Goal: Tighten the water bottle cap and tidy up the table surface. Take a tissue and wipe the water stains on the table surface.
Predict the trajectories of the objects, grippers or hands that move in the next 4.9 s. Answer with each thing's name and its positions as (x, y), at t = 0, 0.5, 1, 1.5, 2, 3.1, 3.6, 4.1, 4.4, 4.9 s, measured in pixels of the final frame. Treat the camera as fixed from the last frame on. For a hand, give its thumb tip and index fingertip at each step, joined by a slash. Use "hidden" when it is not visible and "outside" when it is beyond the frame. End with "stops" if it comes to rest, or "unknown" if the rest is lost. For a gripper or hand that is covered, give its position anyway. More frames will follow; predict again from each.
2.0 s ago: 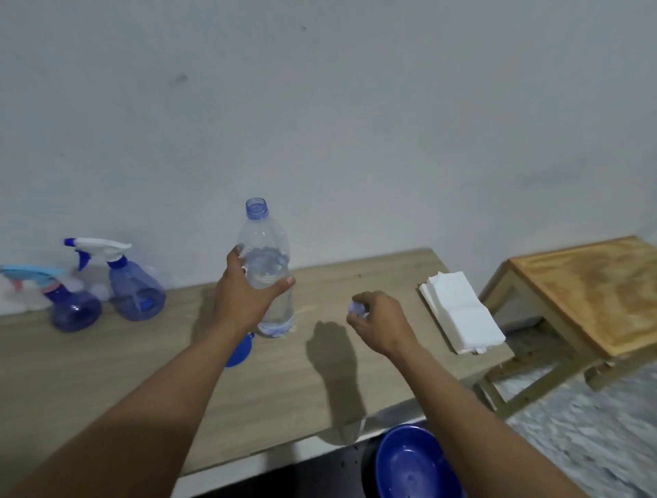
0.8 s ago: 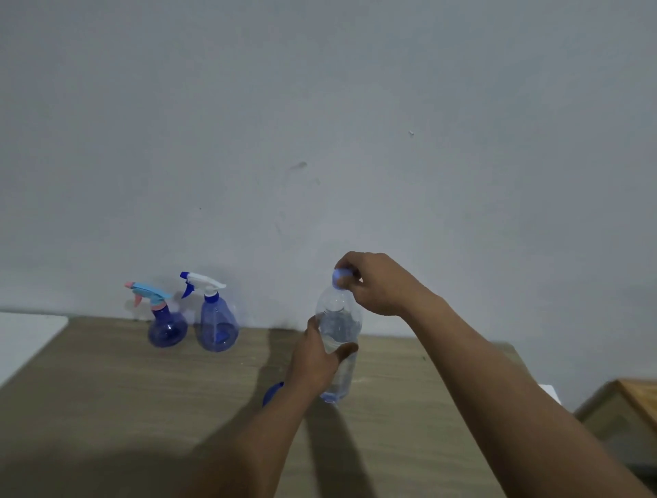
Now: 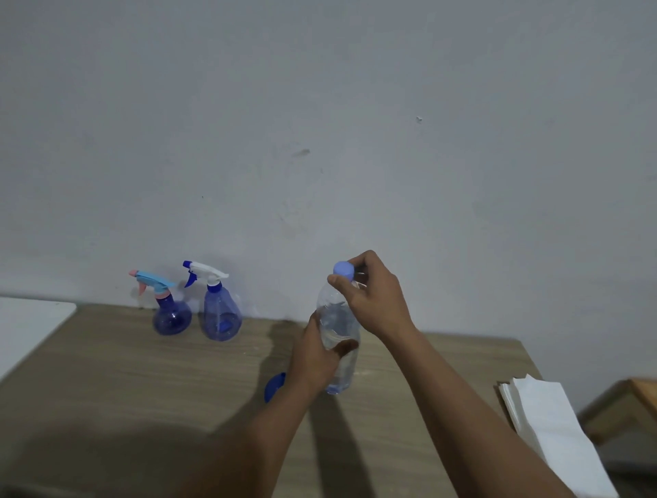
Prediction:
clear plastic water bottle: (339, 327) (339, 324) (342, 321) (331, 290) (331, 282) (342, 335) stops
light blue bottle cap: (344, 270) (344, 273) (342, 269) (327, 237) (322, 229) hidden hidden hidden hidden hidden
small blue funnel: (274, 387) (274, 387) (285, 385) (268, 329) (268, 322) (285, 334) hidden hidden hidden hidden
white tissue sheet: hidden hidden hidden hidden hidden (551, 407) (557, 416) stops
left hand: (356, 340)/(330, 311) (345, 364)/(326, 319) (292, 400)/(281, 370) (276, 339)/(266, 326) (277, 337)/(263, 312) (496, 386)/(503, 374) (522, 409)/(524, 403) (518, 396)/(521, 401) (529, 395)/(530, 402) (531, 392)/(537, 407)
right hand: (333, 275)/(345, 268) (321, 320)/(358, 268) (322, 334)/(364, 286) (309, 293)/(346, 256) (306, 283)/(348, 251) (561, 442)/(575, 419) (542, 436)/(555, 444) (564, 451)/(559, 456) (564, 444)/(562, 459) (553, 427)/(558, 449)

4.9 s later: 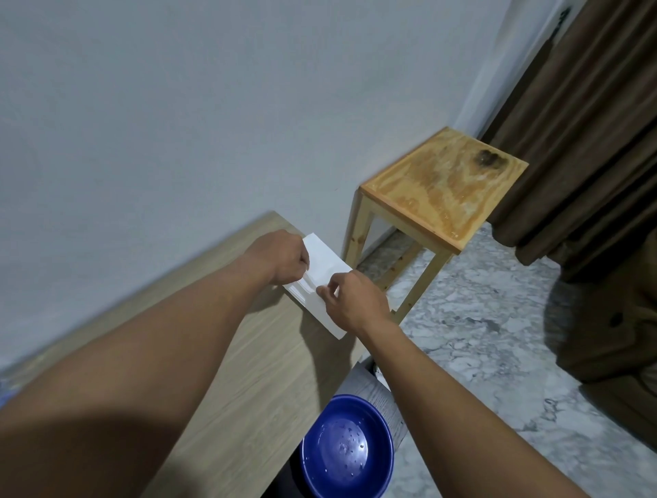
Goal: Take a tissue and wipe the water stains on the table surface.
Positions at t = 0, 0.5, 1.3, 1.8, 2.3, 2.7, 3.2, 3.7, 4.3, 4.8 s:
white tissue sheet: (321, 271) (320, 274) (322, 278) (336, 262) (344, 234) (350, 209) (318, 173) outside hidden hidden
left hand: (293, 264)/(305, 271) (300, 258)/(306, 265) (307, 234)/(306, 238) (322, 173)/(322, 178) (304, 148)/(309, 159) (304, 114)/(304, 127) (242, 100)/(259, 116) outside unknown
right hand: (321, 283)/(333, 297) (331, 288)/(330, 293) (351, 268)/(351, 269) (390, 219)/(374, 219) (386, 185)/(375, 192) (396, 156)/(379, 167) (382, 121)/(354, 124) (5, 234)/outside unknown

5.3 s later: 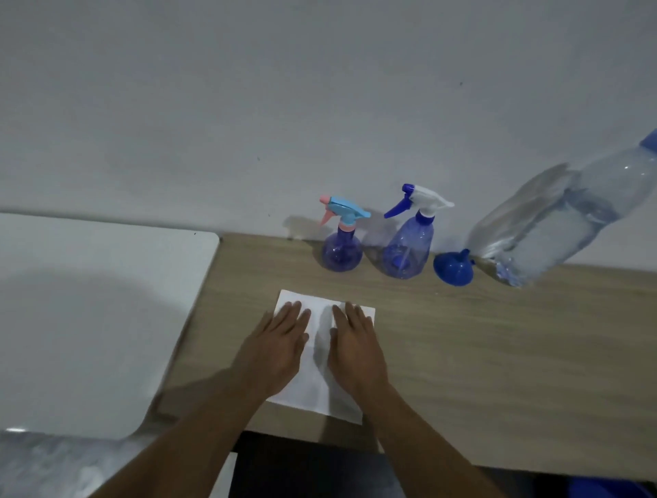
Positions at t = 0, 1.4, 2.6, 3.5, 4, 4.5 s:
white tissue sheet: (318, 354) (530, 342) (378, 351) (431, 411) (609, 442) (632, 473)
left hand: (303, 334)/(305, 311) (526, 338)/(514, 308) (372, 344)/(366, 308) (422, 411)/(403, 371) (600, 435)/(569, 388) (622, 437)/(613, 433)
right hand: (338, 330)/(338, 303) (542, 341)/(540, 309) (388, 337)/(402, 311) (442, 404)/(449, 374) (634, 433)/(621, 390) outside

